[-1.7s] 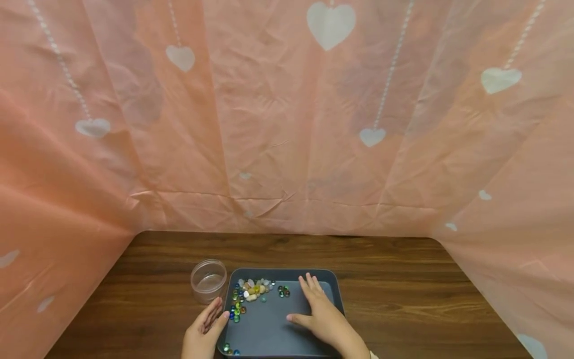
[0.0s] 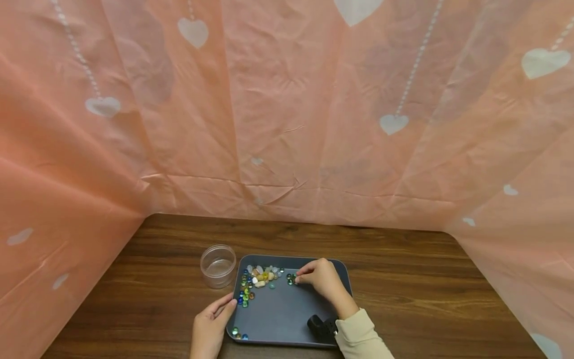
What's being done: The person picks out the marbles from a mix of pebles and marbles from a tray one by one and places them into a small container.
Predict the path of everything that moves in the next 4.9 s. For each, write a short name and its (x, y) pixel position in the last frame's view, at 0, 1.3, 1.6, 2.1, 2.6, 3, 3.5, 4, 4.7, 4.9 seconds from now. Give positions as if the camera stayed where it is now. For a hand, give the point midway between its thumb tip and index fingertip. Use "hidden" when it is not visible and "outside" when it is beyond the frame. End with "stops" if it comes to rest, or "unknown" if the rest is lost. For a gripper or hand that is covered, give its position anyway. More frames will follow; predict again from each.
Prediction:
dark glass marble: (297, 278) (292, 267) (288, 257) (242, 251) (222, 254) hidden hidden hidden hidden hidden
right hand: (301, 279) (299, 266) (295, 255) (249, 246) (227, 254) (226, 258) (233, 250) (274, 251) (295, 266) (297, 272)

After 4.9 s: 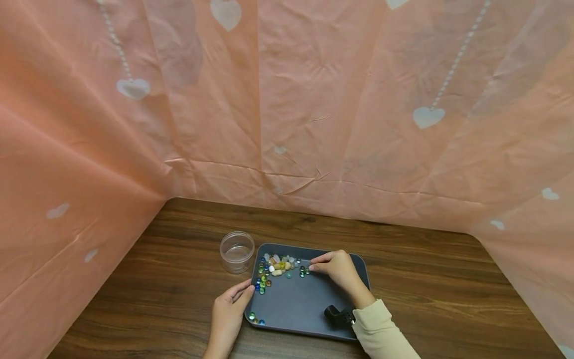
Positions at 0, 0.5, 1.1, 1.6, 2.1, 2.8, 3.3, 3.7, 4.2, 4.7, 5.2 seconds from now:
green glass marble: (302, 274) (302, 274) (303, 261) (286, 239) (260, 231) (237, 245) hidden hidden hidden hidden hidden
right hand: (314, 265) (311, 271) (308, 259) (292, 239) (265, 231) (242, 243) (242, 244) (252, 242) (291, 242) (307, 249) (312, 261)

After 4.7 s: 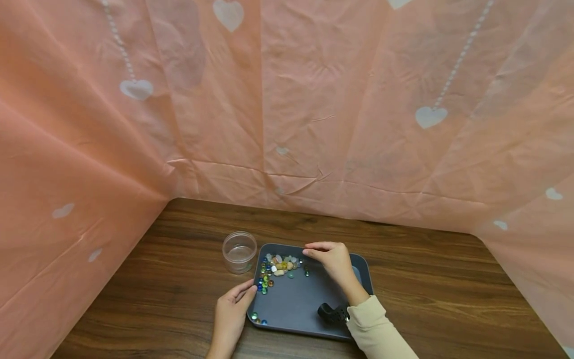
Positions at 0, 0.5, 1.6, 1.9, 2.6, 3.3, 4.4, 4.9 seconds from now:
dark green glass marble: (306, 267) (306, 267) (304, 261) (302, 249) (254, 238) (243, 245) hidden hidden
right hand: (309, 249) (314, 261) (310, 258) (310, 248) (259, 237) (247, 243) (257, 235) (290, 242)

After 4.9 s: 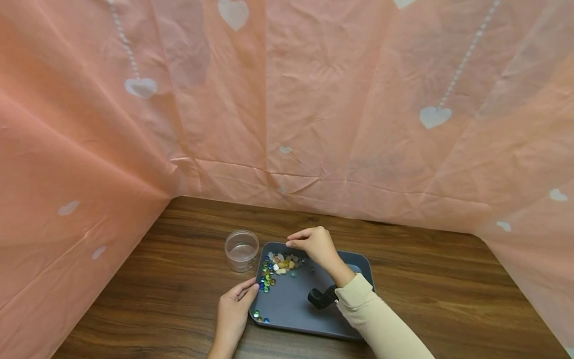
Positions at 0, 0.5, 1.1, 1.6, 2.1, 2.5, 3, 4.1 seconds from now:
teal glass marble: (312, 270) (312, 270) (313, 271) (312, 270) (291, 248) (262, 243) (247, 245) (237, 248)
right hand: (293, 241) (312, 250) (318, 266) (316, 270) (298, 246) (269, 240) (252, 242) (260, 238)

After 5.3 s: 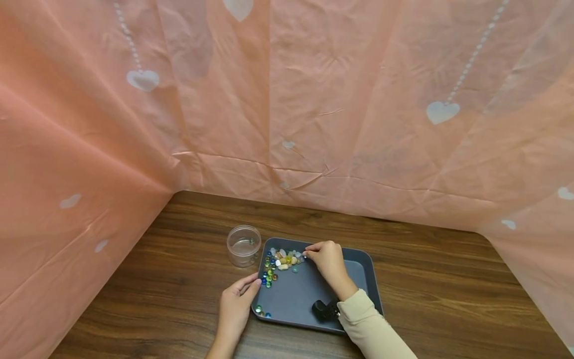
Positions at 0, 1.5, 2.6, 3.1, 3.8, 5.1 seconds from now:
clear glass marble: (304, 255) (300, 252) (262, 235) (247, 240) hidden hidden
right hand: (310, 252) (306, 251) (269, 231) (252, 238) (253, 241) (282, 262)

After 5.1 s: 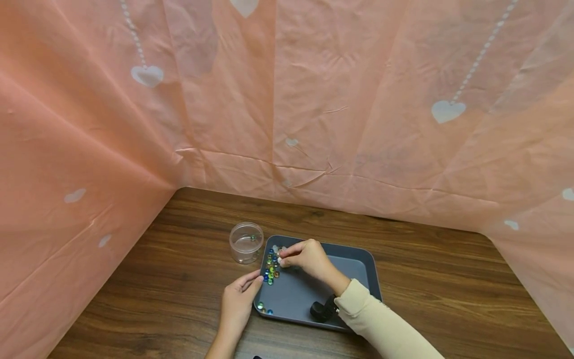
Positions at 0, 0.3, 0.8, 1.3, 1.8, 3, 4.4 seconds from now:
amber glass marble: (276, 274) (276, 274) (276, 274) (276, 273) (274, 249) (243, 241) hidden
right hand: (284, 260) (283, 267) (281, 272) (280, 272) (281, 248) (248, 239) (274, 270)

